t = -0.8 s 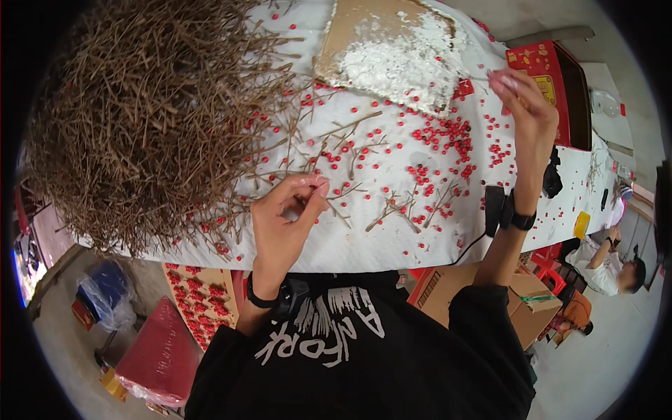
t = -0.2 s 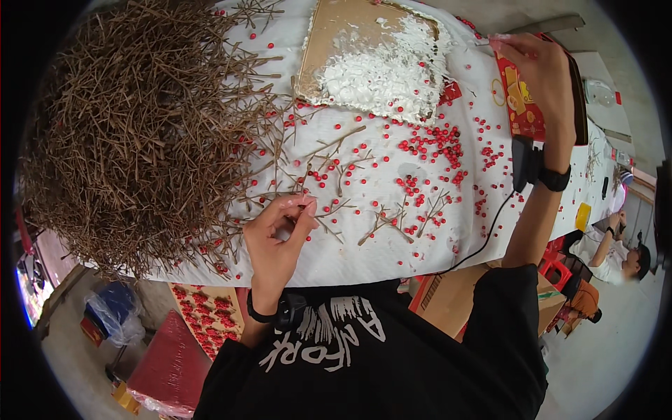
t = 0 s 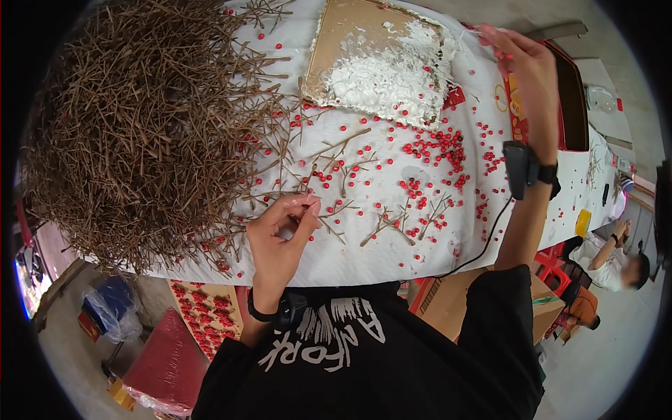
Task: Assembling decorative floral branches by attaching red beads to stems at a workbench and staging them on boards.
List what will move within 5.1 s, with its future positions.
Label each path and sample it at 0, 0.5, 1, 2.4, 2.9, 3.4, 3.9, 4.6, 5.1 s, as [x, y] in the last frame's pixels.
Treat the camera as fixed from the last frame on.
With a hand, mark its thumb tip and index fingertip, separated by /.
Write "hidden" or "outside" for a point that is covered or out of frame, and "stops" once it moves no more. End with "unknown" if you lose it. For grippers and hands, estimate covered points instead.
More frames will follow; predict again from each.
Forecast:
forked twig coated in white paste: [456, 37] [462, 44] [445, 36] [453, 65] [455, 53] [476, 61] [475, 164] [437, 186] [397, 170]
right hand: [492, 34]/[486, 32] [489, 39]/[492, 40] [478, 32]/[475, 28] [487, 63]/[485, 59] [487, 52]/[480, 51] [509, 74]/[510, 70] [495, 209]/[477, 192] [424, 247]/[413, 223] [506, 147]/[517, 147]

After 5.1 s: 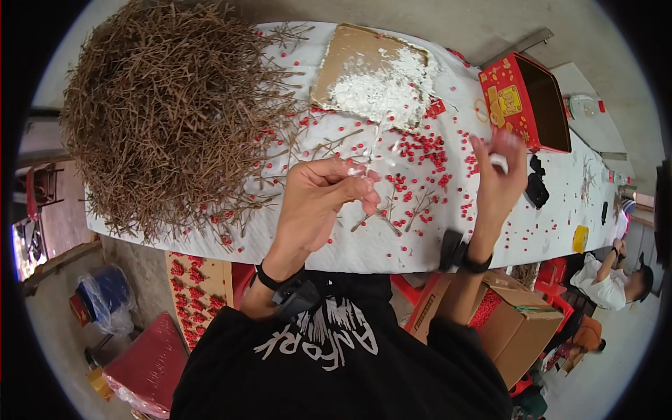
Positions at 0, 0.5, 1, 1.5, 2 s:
forked twig coated in white paste: [375, 145] [359, 130] [356, 125] [357, 134] [356, 134]
thin white-coated stick: hidden [441, 101] [475, 134] [388, 167] [387, 160]
left hand: [362, 178]/[368, 175] [348, 165]/[348, 162] [349, 158]/[342, 164] [353, 167]/[344, 170] [352, 165]/[346, 168]
right hand: [478, 143]/[489, 143] [455, 108]/[462, 103] [469, 154]/[477, 141] [413, 194]/[411, 178] [408, 189]/[410, 174]

